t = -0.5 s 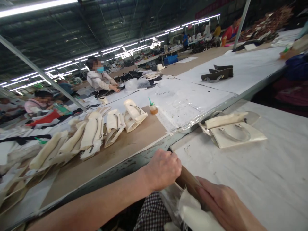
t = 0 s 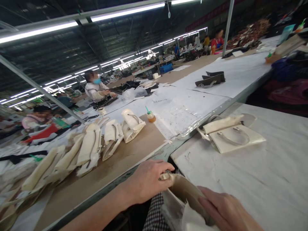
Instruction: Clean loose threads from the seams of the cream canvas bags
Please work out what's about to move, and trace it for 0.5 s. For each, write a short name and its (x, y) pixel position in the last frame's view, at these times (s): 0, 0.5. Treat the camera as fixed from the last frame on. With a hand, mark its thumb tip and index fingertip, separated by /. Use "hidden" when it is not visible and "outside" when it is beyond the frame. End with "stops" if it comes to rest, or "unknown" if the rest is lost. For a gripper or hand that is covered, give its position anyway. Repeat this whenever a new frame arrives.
left hand: (170, 180)/(175, 176) (170, 173)/(173, 180)

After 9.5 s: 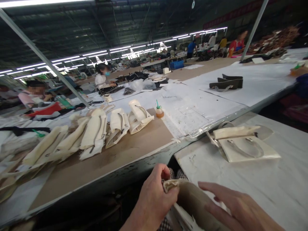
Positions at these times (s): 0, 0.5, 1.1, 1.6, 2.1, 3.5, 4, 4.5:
cream canvas bag: (192, 208) (181, 215) (177, 212) (175, 211) (178, 219) (188, 229) (192, 216) (196, 215)
left hand: (173, 187)/(170, 180) (182, 202)/(179, 182) (173, 183)/(179, 179) (171, 176)/(177, 184) (173, 188)/(175, 190) (172, 197)/(180, 200) (175, 188)/(179, 191) (181, 186)/(189, 193)
right hand: (207, 198)/(198, 187) (179, 188)/(172, 181) (180, 184)/(178, 189) (177, 182)/(179, 193) (179, 189)/(181, 203) (186, 190)/(184, 199) (192, 185)/(184, 181) (198, 184)/(187, 178)

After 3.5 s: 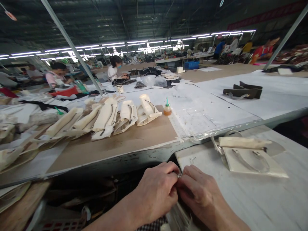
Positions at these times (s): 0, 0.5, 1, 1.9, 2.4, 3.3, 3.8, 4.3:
cream canvas bag: (181, 216) (186, 206) (190, 207) (189, 207) (190, 204) (193, 211) (194, 211) (194, 208)
left hand: (170, 187)/(178, 191) (174, 180)/(177, 183) (180, 179)/(186, 186) (177, 177)/(181, 184) (178, 176)/(184, 181) (187, 187)/(188, 195) (184, 185)/(187, 192) (185, 183)/(188, 190)
right hand: (184, 183)/(182, 190) (190, 181)/(182, 176) (196, 181)/(187, 174) (194, 181)/(187, 176) (196, 183)/(188, 177) (198, 182)/(191, 176) (201, 186)/(193, 180) (204, 184)/(195, 183)

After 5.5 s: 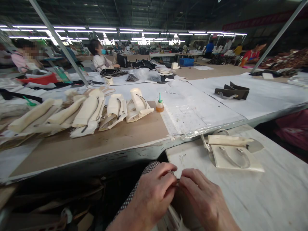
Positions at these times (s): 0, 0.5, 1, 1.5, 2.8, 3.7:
cream canvas bag: (178, 213) (179, 213) (181, 205) (177, 211) (175, 211) (175, 205)
left hand: (171, 184)/(177, 188) (174, 183)/(180, 193) (176, 180)/(185, 187) (171, 183)/(178, 189) (169, 178)/(164, 179) (168, 179)/(173, 185)
right hand: (186, 185)/(178, 186) (187, 187)/(176, 185) (188, 181)/(180, 183) (183, 183)/(177, 188) (175, 183)/(173, 182) (175, 178)/(173, 187)

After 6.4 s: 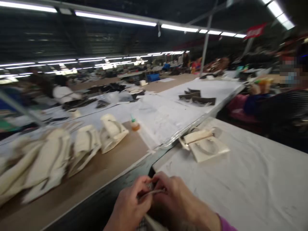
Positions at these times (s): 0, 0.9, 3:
cream canvas bag: (160, 215) (157, 226) (160, 223)
left hand: (150, 196)/(153, 188) (146, 201)/(145, 209) (147, 196)/(146, 205)
right hand: (154, 200)/(150, 190) (153, 195)/(150, 204) (163, 196)/(160, 203)

